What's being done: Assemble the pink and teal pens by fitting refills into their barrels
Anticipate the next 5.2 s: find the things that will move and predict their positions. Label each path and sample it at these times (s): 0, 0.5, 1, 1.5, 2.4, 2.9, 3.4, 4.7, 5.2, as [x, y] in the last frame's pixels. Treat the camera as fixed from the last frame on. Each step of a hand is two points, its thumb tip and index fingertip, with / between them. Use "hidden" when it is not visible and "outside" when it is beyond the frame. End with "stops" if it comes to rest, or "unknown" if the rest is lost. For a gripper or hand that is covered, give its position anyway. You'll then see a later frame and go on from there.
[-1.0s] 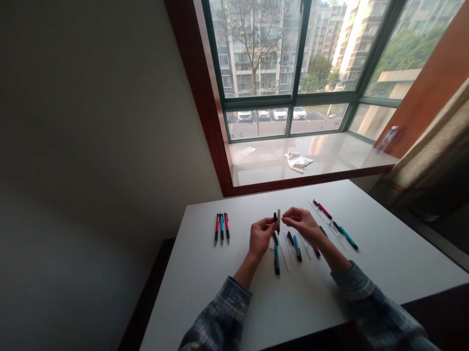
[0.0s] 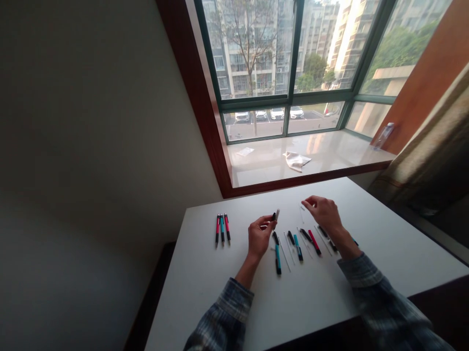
black pen grip section: [273, 216] [271, 214] [273, 217] [275, 217] [267, 215] [275, 219] [275, 219] [305, 193] [316, 197]
thin pen refill: [304, 211] [291, 210] [284, 190] [283, 197] [272, 199] [285, 207] [286, 207] [279, 202] [266, 209]
right hand: [300, 203]/[302, 206] [298, 213]/[299, 215] [286, 198]/[285, 193] [280, 206]/[279, 203] [294, 200]/[293, 201] [296, 196]/[297, 193] [293, 198]/[293, 195] [307, 190]/[308, 191] [314, 199]/[312, 199]

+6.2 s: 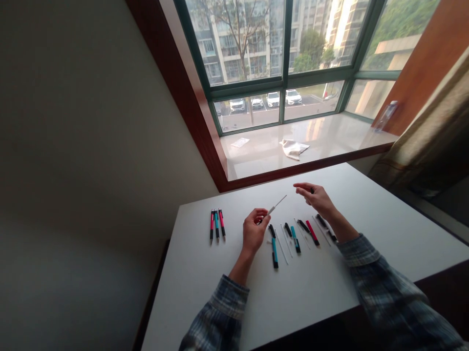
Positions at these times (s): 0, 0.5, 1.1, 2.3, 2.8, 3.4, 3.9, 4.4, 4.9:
black pen grip section: [311, 190] [310, 192] [308, 193] [292, 195] [293, 189] [290, 191] [281, 200] [279, 206] [279, 206]
right hand: [296, 189]/[294, 187] [293, 192]/[291, 189] [292, 194]/[289, 191] [292, 192]/[291, 194] [295, 191]/[295, 184] [294, 190]/[290, 184] [287, 199]/[284, 192] [282, 205]/[284, 202] [283, 204]/[283, 202]

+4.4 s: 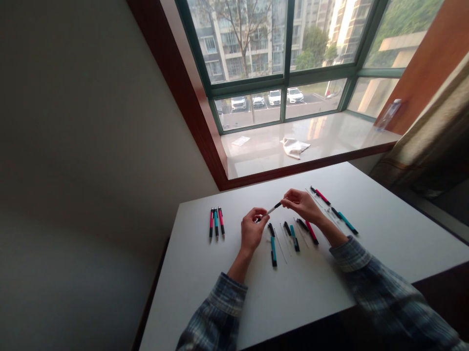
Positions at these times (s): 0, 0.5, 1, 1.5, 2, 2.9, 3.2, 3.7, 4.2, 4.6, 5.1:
white pen barrel: [269, 212] [269, 212] [270, 213] [271, 213] [272, 213] [259, 211] [249, 216] [224, 220] stops
black pen grip section: [278, 205] [278, 205] [278, 208] [280, 208] [280, 209] [273, 206] [262, 212] [243, 221] [227, 230] stops
left hand: [269, 215]/[268, 213] [269, 215]/[267, 213] [270, 215]/[268, 213] [271, 216]/[269, 213] [271, 216]/[269, 213] [241, 208]/[242, 203] [208, 218]/[212, 216] [201, 220]/[203, 218] [207, 218]/[209, 216] [211, 216]/[212, 215] [215, 216]/[216, 216]
right hand: [281, 204]/[284, 201] [283, 203]/[282, 201] [281, 206]/[283, 206] [281, 206]/[283, 209] [281, 209]/[284, 208] [276, 208]/[274, 205] [258, 224]/[249, 222] [228, 240]/[222, 235] [288, 201]/[277, 192] [321, 195]/[309, 179] [315, 191]/[308, 178]

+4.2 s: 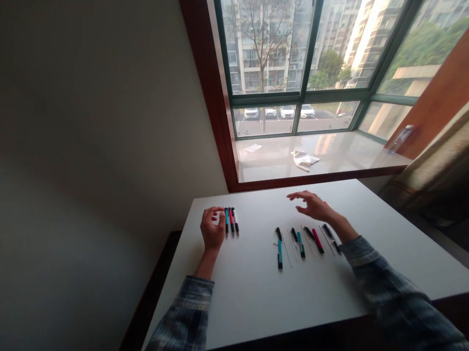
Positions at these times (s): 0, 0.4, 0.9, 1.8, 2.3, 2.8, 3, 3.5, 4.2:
black pen grip section: [322, 201] [322, 201] [325, 196] [269, 210] [273, 211] [275, 212] stops
small silver pen tip: hidden hidden [317, 199] [318, 193] [293, 199] [281, 211] stops
left hand: [222, 213]/[224, 211] [225, 211]/[226, 211] [229, 212]/[230, 212] [274, 211]/[272, 209] [276, 213]/[276, 210] [278, 214]/[278, 211] stops
right hand: [297, 207]/[287, 198] [329, 207]/[318, 190] [324, 201]/[318, 188] [317, 190]/[319, 191] [296, 198]/[294, 195] [283, 212]/[280, 209] [283, 213]/[280, 209] [283, 213]/[280, 209] [282, 213]/[281, 214]

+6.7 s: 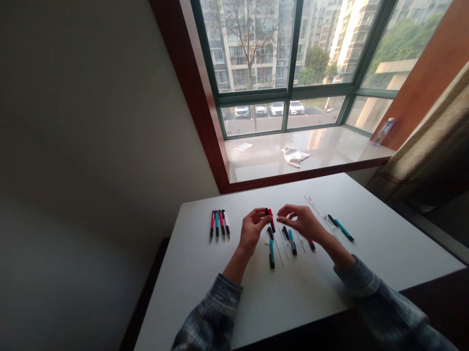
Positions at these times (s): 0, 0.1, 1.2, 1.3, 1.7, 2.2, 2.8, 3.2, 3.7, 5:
thin pen refill: [312, 206] hidden hidden hidden hidden hidden [306, 201] [284, 192] [272, 205] [274, 206]
right hand: [280, 216]/[280, 215] [290, 208]/[290, 207] [283, 198]/[277, 194] [280, 202]/[277, 199] [273, 213]/[272, 210] [282, 205]/[280, 203] [309, 202]/[310, 205] [285, 194]/[283, 191] [279, 204]/[277, 201] [285, 196]/[285, 196]

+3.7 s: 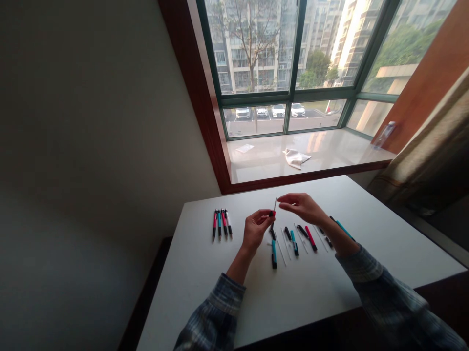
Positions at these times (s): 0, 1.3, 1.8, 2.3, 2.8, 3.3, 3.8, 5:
pink pen barrel: [273, 216] [270, 214] [271, 216] [270, 216] [262, 217] [260, 216] [260, 216] [265, 217]
black pen grip section: [270, 214] [266, 216] [267, 216] [272, 214] [295, 193] [287, 197] [283, 201] [275, 212]
left hand: [277, 216]/[275, 212] [272, 216]/[271, 212] [272, 218]/[272, 214] [276, 217]/[276, 214] [267, 215]/[268, 212] [263, 215]/[266, 212] [265, 216]/[267, 213] [269, 217]/[273, 216]
right hand: [282, 204]/[279, 201] [288, 197]/[287, 196] [283, 202]/[282, 200] [274, 217]/[273, 213] [296, 189]/[291, 190] [287, 199]/[286, 197] [286, 200]/[282, 197] [280, 210]/[279, 210]

